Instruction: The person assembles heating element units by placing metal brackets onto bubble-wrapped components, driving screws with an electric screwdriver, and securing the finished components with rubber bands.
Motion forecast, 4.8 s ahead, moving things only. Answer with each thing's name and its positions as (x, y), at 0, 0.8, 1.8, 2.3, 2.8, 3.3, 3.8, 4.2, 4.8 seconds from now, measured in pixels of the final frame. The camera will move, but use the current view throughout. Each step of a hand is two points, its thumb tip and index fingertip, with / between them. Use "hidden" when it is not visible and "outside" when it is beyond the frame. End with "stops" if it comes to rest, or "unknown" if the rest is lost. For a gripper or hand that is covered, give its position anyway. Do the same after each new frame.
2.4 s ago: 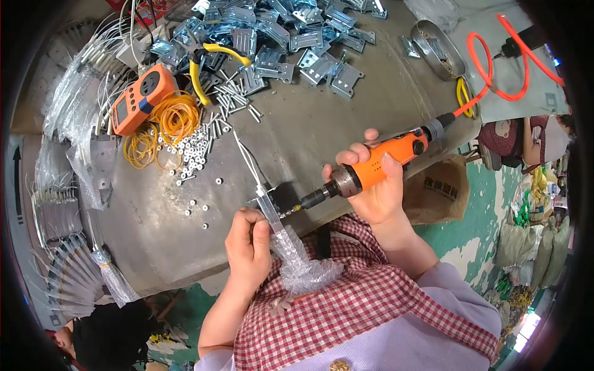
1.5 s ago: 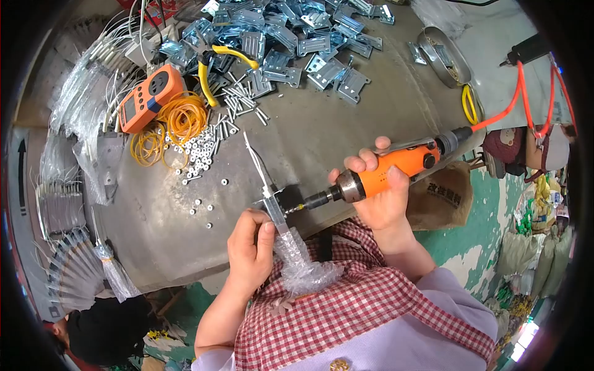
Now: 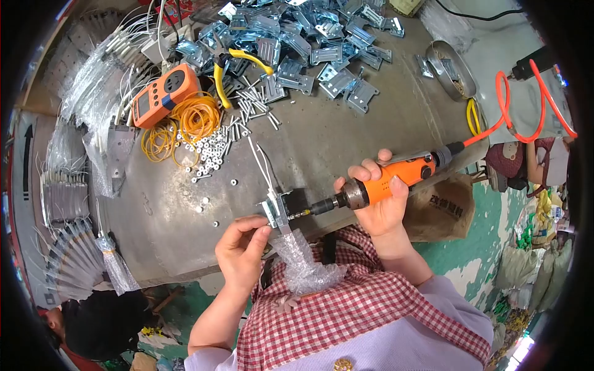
orange electric screwdriver: (388, 181) (377, 180) (388, 185) (380, 183) (377, 186) (388, 183) (377, 182) (366, 166) (388, 135)
bubble-wrapped heating element with wires: (293, 249) (293, 252) (287, 253) (286, 252) (285, 252) (272, 181) (269, 183) (263, 185) (244, 187)
left hand: (267, 230)/(263, 223) (285, 238)/(271, 229) (280, 246)/(262, 230) (278, 245)/(258, 229) (278, 244)/(258, 226) (269, 221)/(265, 195) (225, 179)/(224, 174) (248, 235)/(240, 219) (262, 242)/(240, 243)
right hand: (397, 182)/(385, 154) (390, 176)/(374, 152) (393, 193)/(382, 156) (376, 189)/(369, 157) (376, 189)/(370, 156) (408, 181)/(394, 154) (387, 182)/(376, 151) (364, 165)/(354, 133) (302, 193)/(293, 178)

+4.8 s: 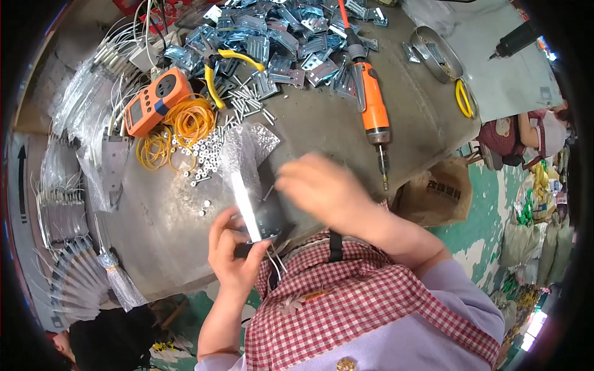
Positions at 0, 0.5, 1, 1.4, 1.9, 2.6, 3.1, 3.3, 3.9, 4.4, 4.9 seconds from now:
orange electric screwdriver: (374, 109) (374, 109) (374, 109) (393, 121) (384, 125) (373, 139) (389, 112) (385, 111) (385, 111) (380, 106) (374, 164)
bubble-wrapped heating element with wires: (245, 185) (248, 185) (259, 183) (263, 177) (263, 180) (266, 175) (262, 172) (249, 177) (249, 184) stops
long silver screw: (268, 193) (273, 212) (280, 218) hidden hidden hidden (295, 205) (295, 205) (280, 217) hidden hidden
left hand: (269, 239)/(246, 242) (284, 235)/(263, 241) (296, 238)/(275, 241) (295, 239)/(273, 241) (257, 228)/(248, 224) (262, 229)/(258, 219) (271, 233)/(258, 236) (269, 237)/(257, 241) (277, 241)/(268, 242) (277, 243)/(269, 246) (280, 245)/(271, 247)
right hand: (304, 184)/(295, 170) (285, 213)/(278, 209) (284, 217)/(287, 214) (396, 101)/(431, 83) (389, 137)/(374, 102) (365, 144)/(350, 113) (381, 111)/(398, 101) (320, 199)/(316, 187) (282, 217)/(281, 211) (383, 123)/(393, 94) (387, 156)/(365, 138)

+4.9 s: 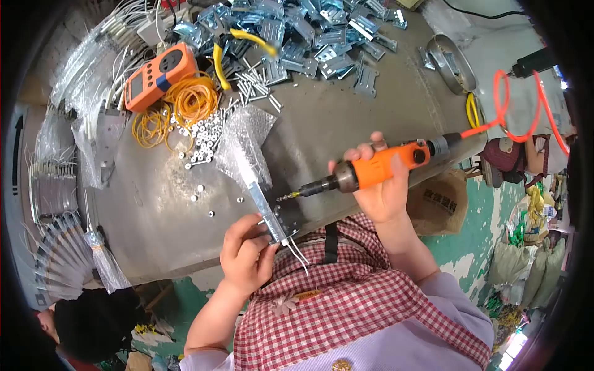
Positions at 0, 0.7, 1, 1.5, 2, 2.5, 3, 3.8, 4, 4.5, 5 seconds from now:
bubble-wrapped heating element with wires: (250, 175) (256, 176) (254, 174) (250, 178) (244, 176) (245, 187) (245, 183) (260, 176) stops
left hand: (274, 240)/(264, 241) (269, 240)/(262, 240) (270, 240)/(261, 240) (258, 243)/(254, 233) (241, 225)/(246, 207) (250, 236)/(262, 218) (249, 232)/(263, 213) (256, 217)/(250, 213) (256, 224)/(250, 219) (264, 228)/(259, 225) (269, 227)/(264, 227)
right hand: (396, 158)/(375, 138) (409, 155)/(387, 133) (404, 156)/(382, 134) (404, 160)/(380, 135) (400, 162)/(379, 137) (406, 161)/(385, 136) (413, 157)/(392, 133) (413, 159)/(390, 135) (411, 161)/(390, 139) (411, 162)/(386, 136) (402, 165)/(383, 142)

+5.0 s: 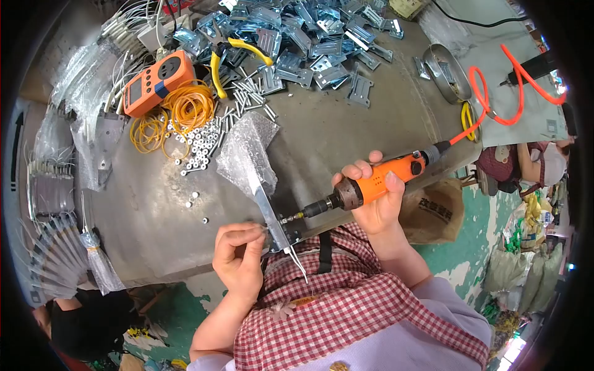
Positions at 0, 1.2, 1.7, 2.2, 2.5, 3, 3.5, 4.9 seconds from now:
orange electric screwdriver: (381, 180) (415, 118) (415, 98) stops
bubble-wrapped heating element with wires: (256, 184) (244, 186) (234, 141) (217, 171) (336, 202) (293, 179) (267, 154) (256, 242)
left hand: (261, 234)/(256, 235) (242, 220)/(216, 191) (218, 200)/(201, 181) (181, 183)/(201, 139) (283, 207)/(278, 169) (185, 154)/(180, 157) (234, 195)/(233, 173) (166, 273)/(256, 222)
right hand: (394, 175)/(375, 152) (421, 105)/(414, 99) (278, 236)/(277, 182) (288, 243)/(281, 204) (319, 208)/(324, 162) (339, 180)/(327, 151) (299, 182)/(289, 144) (319, 238)/(303, 202)

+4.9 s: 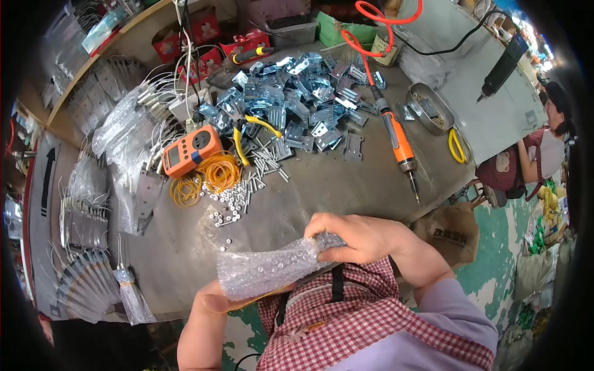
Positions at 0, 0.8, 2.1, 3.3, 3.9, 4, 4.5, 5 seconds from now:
bubble-wrapped heating element with wires: (278, 265) (129, 273) (118, 271) stops
bubble-wrapped heating element with wires: (142, 201) (142, 201) (230, 281) (270, 280) (236, 287) (232, 285) (243, 283) (257, 287)
blue metal bracket: hidden (313, 147) (345, 186) (235, 249) (189, 266) (183, 265) (195, 264) (218, 267)
yellow rubber band: (249, 301) (128, 279) hidden (110, 260) stops
left hand: (215, 282)/(278, 255) (147, 274)/(118, 271) (242, 272)/(225, 247) (250, 264)/(267, 255) (196, 272)/(219, 261) (191, 272)/(213, 261) (205, 272)/(222, 257) (228, 273)/(236, 255)
right hand: (324, 260)/(310, 236) (340, 152)/(332, 140) (278, 289)/(262, 252) (245, 237)/(247, 231) (224, 227)/(217, 222) (222, 231)/(212, 227) (233, 260)/(228, 256) (244, 263)/(246, 246)

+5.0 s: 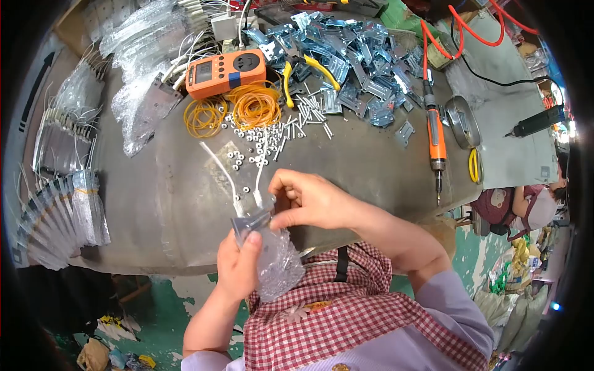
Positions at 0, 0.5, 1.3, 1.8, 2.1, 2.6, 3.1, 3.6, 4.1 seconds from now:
orange electric screwdriver: (436, 140) (436, 140) (436, 140) (436, 140) (436, 140) (436, 140) (436, 140) (443, 157) (416, 195)
bubble-wrapped heating element with wires: (268, 252) (270, 239) (407, 167) (405, 198) (389, 214) (363, 239) (343, 249) stops
blue metal bracket: (251, 224) (248, 195) (421, 125) (408, 158) (386, 173) (369, 188) (348, 205) (341, 205) (347, 204)
blue metal bracket: hidden hidden hidden (349, 191) (337, 181) (342, 204) (323, 209) stops
left hand: (252, 232)/(259, 210) (248, 213)/(257, 194) (386, 129)/(385, 105) (343, 182)/(359, 167) (323, 180)/(319, 175) (329, 199)/(337, 184) (334, 226)/(320, 229) (334, 232)/(318, 229) (331, 235)/(321, 225)
right hand: (273, 222)/(278, 201) (283, 178)/(274, 169) (408, 173)/(417, 135) (418, 203)/(400, 165) (396, 221)/(385, 177) (377, 251)/(347, 202) (359, 247)/(367, 195) (433, 169)/(432, 150) (432, 187)/(420, 171)

